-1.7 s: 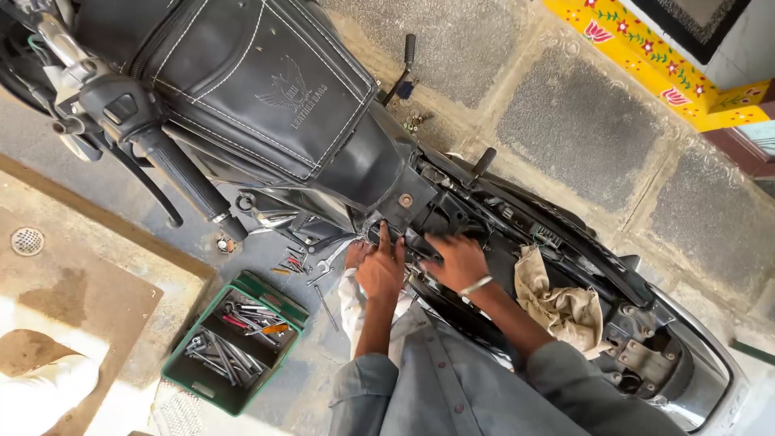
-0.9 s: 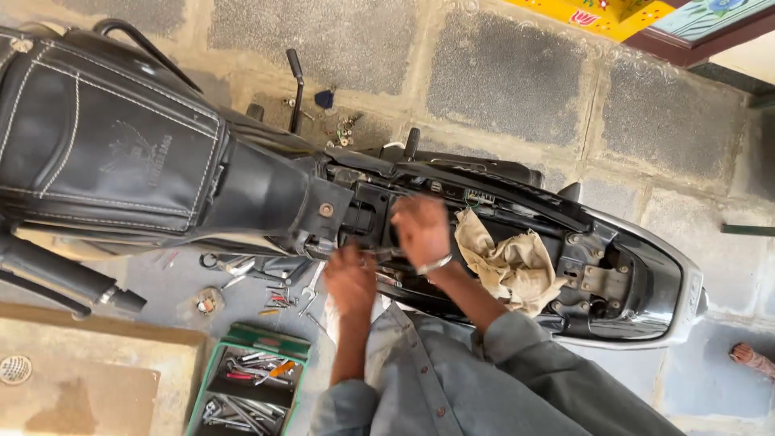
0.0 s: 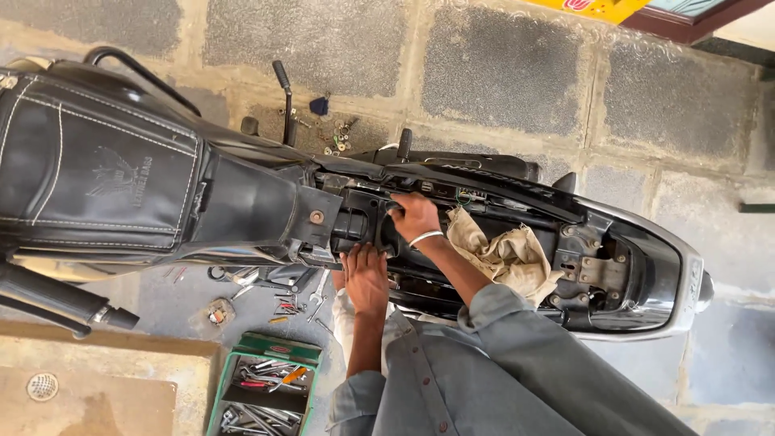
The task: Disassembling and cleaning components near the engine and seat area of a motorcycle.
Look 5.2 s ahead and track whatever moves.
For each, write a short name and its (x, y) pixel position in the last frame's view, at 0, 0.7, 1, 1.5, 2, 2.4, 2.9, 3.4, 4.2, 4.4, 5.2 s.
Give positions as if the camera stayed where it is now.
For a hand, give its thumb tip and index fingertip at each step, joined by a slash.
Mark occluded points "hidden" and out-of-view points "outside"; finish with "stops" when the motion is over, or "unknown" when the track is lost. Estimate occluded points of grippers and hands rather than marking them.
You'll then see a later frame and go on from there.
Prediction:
left hand: (383, 253)/(373, 246) (363, 318)/(354, 301) (368, 266)/(347, 243) (364, 265)/(354, 249) (380, 269)/(368, 246) (373, 259)/(362, 245) (389, 268)/(356, 241) (371, 263)/(349, 239) (351, 250)/(347, 256) (352, 248)/(346, 258) (333, 281)/(314, 251)
right hand: (392, 207)/(393, 196) (387, 252)/(372, 243) (394, 259)/(381, 254) (394, 264)/(383, 245) (399, 266)/(378, 223) (385, 231)/(363, 208) (374, 215)/(346, 196) (385, 217)/(359, 189) (384, 249)/(366, 223) (378, 270)/(358, 245) (376, 275)/(362, 247)

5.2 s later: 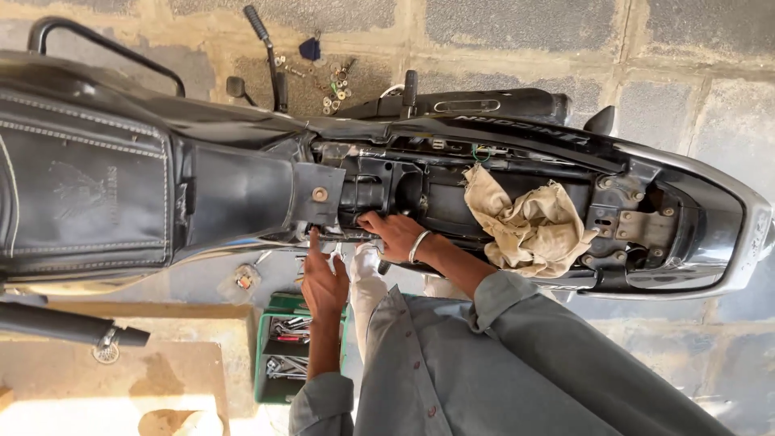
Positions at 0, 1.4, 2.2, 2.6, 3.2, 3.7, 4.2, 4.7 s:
left hand: (337, 258)/(312, 229) (325, 252)/(318, 216) (325, 247)/(322, 225) (321, 249)/(318, 222) (321, 248)/(316, 226) (322, 248)/(320, 230) (356, 246)/(357, 232) (351, 263)/(352, 251)
right hand: (382, 246)/(364, 219) (372, 240)/(358, 209) (375, 246)/(365, 209) (396, 213)/(388, 175) (390, 217)/(388, 173) (405, 175)/(413, 171) (414, 209)/(424, 191) (402, 190)/(410, 194)

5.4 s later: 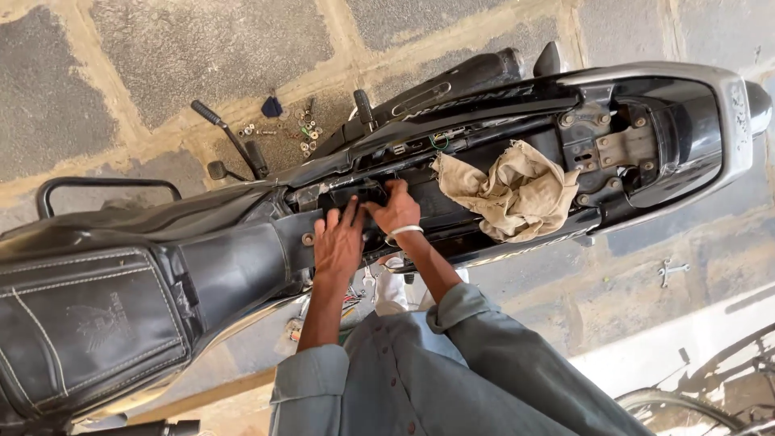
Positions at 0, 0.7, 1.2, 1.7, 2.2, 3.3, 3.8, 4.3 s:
black plastic air box cover: (349, 211) (347, 207) (351, 204) (346, 212) (353, 210) (353, 226) (355, 220) (355, 219)
left hand: (359, 237)/(359, 204) (362, 235)/(358, 195) (362, 238)/(357, 200) (355, 241)/(345, 203) (354, 239)/(351, 210) (372, 254)/(385, 265) (366, 260)/(364, 253) (381, 253)/(380, 253)
right hand: (372, 201)/(387, 187) (377, 195)/(369, 186) (401, 230)/(386, 217) (394, 252)/(378, 235) (386, 261)/(377, 241) (381, 254)/(376, 248) (377, 246)/(380, 243) (379, 242)/(380, 241)

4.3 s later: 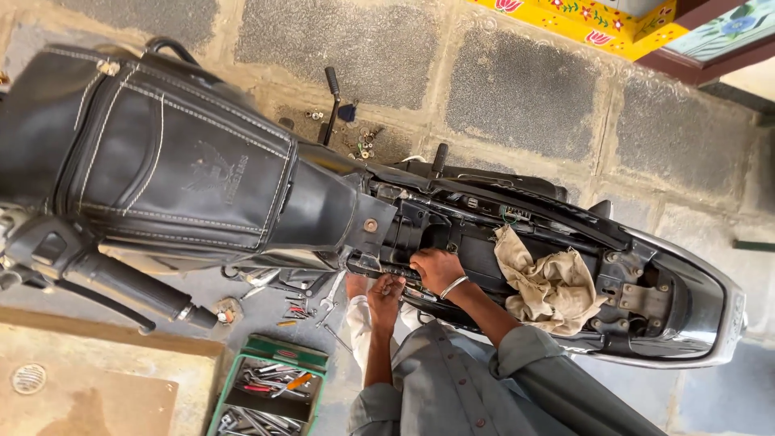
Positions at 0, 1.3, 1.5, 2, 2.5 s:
left hand: (404, 277)/(402, 277) (393, 258)/(387, 270) (390, 257)/(380, 263) (387, 253)/(367, 255) (380, 254)/(371, 256)
right hand: (414, 266)/(415, 265) (419, 276)/(400, 256) (417, 278)/(398, 261) (417, 274)/(393, 256) (420, 279)/(404, 261)

